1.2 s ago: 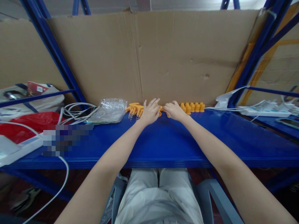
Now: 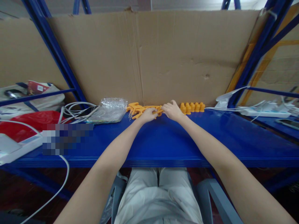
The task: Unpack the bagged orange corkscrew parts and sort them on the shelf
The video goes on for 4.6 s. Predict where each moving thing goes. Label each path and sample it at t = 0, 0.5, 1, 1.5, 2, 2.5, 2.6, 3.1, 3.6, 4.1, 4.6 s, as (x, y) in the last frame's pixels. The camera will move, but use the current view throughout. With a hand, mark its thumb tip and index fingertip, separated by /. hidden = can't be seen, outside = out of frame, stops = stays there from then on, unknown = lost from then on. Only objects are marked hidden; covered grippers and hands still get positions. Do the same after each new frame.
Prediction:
orange T-handle corkscrew: (157, 110) (157, 108) (155, 112) (139, 102) (135, 104) stops
orange corkscrew sleeve: (163, 109) (164, 108) (166, 105) (200, 98) (197, 112) (198, 111) stops
left hand: (157, 114)/(158, 115) (155, 112)/(157, 110) (159, 110)/(161, 114) (144, 105)/(147, 102) (136, 112)/(139, 108) (134, 110)/(138, 108) (134, 110)/(138, 107) (138, 112)/(140, 105) (138, 111)/(140, 106) (138, 110)/(141, 106) (149, 111)/(153, 110)
right hand: (163, 111)/(162, 110) (166, 108)/(163, 107) (167, 104)/(162, 104) (197, 98)/(199, 96) (195, 111)/(196, 110) unknown

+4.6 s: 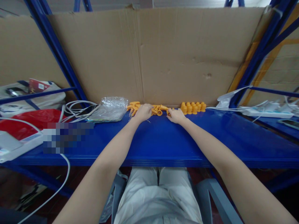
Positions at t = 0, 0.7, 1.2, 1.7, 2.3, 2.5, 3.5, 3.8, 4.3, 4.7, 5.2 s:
orange T-handle corkscrew: (162, 108) (160, 106) (158, 107) (158, 108) (158, 107) (157, 109) (143, 101) (139, 97) (138, 102) (137, 103) (135, 104)
orange corkscrew sleeve: (169, 110) (166, 106) (165, 108) (164, 108) (164, 107) (164, 111) (203, 111) stops
left hand: (150, 110)/(154, 109) (158, 110)/(160, 106) (154, 110)/(158, 108) (154, 111)/(157, 110) (156, 107)/(157, 112) (156, 109)/(156, 113) (145, 103)/(147, 102) (140, 101)/(144, 100) (135, 109)/(139, 107) unknown
right hand: (167, 115)/(168, 112) (168, 102)/(167, 104) (163, 104)/(164, 107) (162, 110)/(163, 108) (166, 108)/(163, 105) (161, 113)/(160, 111) (202, 108)/(203, 107) (200, 113)/(200, 110) (202, 112)/(200, 109) (205, 111)/(202, 109) (204, 110)/(202, 109)

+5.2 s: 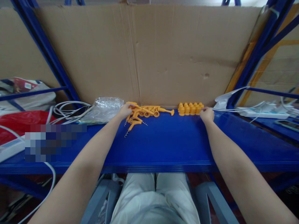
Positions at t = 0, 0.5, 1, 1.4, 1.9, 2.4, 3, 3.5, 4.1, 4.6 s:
orange T-handle corkscrew: (160, 110) (160, 110) (160, 110) (160, 110) (160, 110) (160, 110) (162, 111) (174, 107) (166, 106) (161, 106)
orange corkscrew sleeve: (170, 112) (170, 112) (170, 112) (170, 112) (170, 112) (170, 112) (171, 112) (173, 118) (173, 121) (169, 121)
left hand: (132, 111)/(136, 108) (133, 109)/(139, 106) (133, 109)/(137, 108) (133, 110)/(137, 110) (140, 123)/(142, 116) (136, 118)/(141, 116) (136, 118)/(141, 118) (142, 119)/(148, 117) (164, 119)/(172, 117) (160, 114)/(165, 115)
right hand: (202, 111)/(200, 110) (202, 111)/(199, 110) (201, 111)/(199, 109) (203, 109)/(201, 106) (176, 108)/(174, 106) (169, 116)/(169, 113) (175, 113)/(172, 112) (177, 106)/(174, 106) (168, 101)/(171, 100) (162, 101)/(164, 103)

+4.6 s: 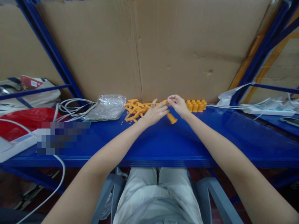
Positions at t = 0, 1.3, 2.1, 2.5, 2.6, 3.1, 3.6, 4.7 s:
orange T-handle corkscrew: (164, 103) (157, 110) (158, 109) (157, 110) (157, 110) (153, 111) (154, 111) (146, 103)
orange corkscrew sleeve: (171, 118) (163, 111) (164, 108) (163, 110) (164, 110) (182, 100) (207, 106) (206, 108)
left hand: (163, 111)/(168, 112) (156, 113)/(156, 115) (159, 111)/(160, 112) (156, 113)/(157, 112) (157, 113)/(158, 112) (153, 112)/(153, 112) (154, 113)/(154, 114) (149, 106)/(152, 106)
right hand: (165, 98)/(167, 100) (161, 113)/(160, 111) (166, 107)/(162, 106) (163, 113)/(161, 110) (163, 112)/(161, 109) (179, 100)/(181, 99) (204, 106)/(206, 106) (204, 113)/(202, 111)

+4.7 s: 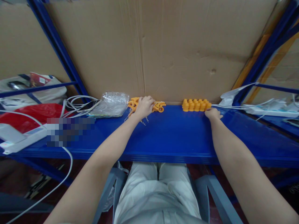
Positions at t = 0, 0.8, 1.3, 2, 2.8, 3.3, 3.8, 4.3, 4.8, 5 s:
orange T-handle corkscrew: (148, 101) (137, 100) (137, 100) (137, 100) hidden hidden hidden hidden hidden hidden
orange T-handle corkscrew: hidden hidden hidden hidden (155, 105) (160, 106) (162, 107) (166, 100) (159, 102) (158, 103)
orange corkscrew sleeve: hidden hidden hidden hidden hidden (166, 107) (169, 109) (171, 104) (165, 102) (164, 103)
orange corkscrew with sleeve: hidden hidden hidden hidden (157, 109) (162, 113) stops
left hand: (152, 104)/(154, 104) (139, 105)/(141, 102) (144, 107)/(142, 104) (149, 108)/(147, 103) (147, 104)/(148, 104) (148, 104)/(149, 101) (160, 109)/(160, 108) (157, 107)/(162, 100) (156, 105)/(160, 100) (157, 105)/(159, 105)
right hand: (205, 112)/(204, 110) (206, 100)/(202, 99) (178, 104)/(174, 104) (157, 111)/(153, 104) (160, 110)/(156, 110) (167, 113)/(161, 107) (169, 111)/(170, 105) (172, 106)/(171, 101) (167, 105)/(161, 100) (166, 106)/(161, 100)

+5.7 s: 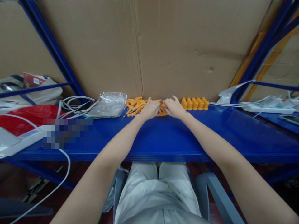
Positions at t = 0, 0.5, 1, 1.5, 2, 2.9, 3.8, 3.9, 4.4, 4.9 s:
orange T-handle corkscrew: (159, 105) (159, 105) (158, 106) (158, 106) (158, 106) (159, 108) (157, 107) (156, 107) (145, 98) (141, 92)
orange corkscrew sleeve: (164, 105) (164, 105) (164, 106) (164, 105) (163, 106) (165, 104) (164, 104) (167, 102) (185, 103) (186, 108)
left hand: (158, 107)/(160, 108) (158, 107)/(159, 109) (158, 108)/(160, 109) (158, 107)/(160, 108) (158, 108)/(159, 108) (161, 106)/(162, 111) (161, 106)/(158, 110) (160, 106)/(159, 109) (146, 97)/(148, 96) (139, 99)/(144, 94)
right hand: (163, 107)/(161, 104) (163, 108)/(160, 106) (163, 108)/(161, 105) (165, 106)/(162, 104) (163, 107)/(161, 104) (167, 103)/(162, 103) (166, 106)/(161, 104) (169, 103)/(165, 102) (184, 102)/(185, 99) (185, 106)/(186, 103)

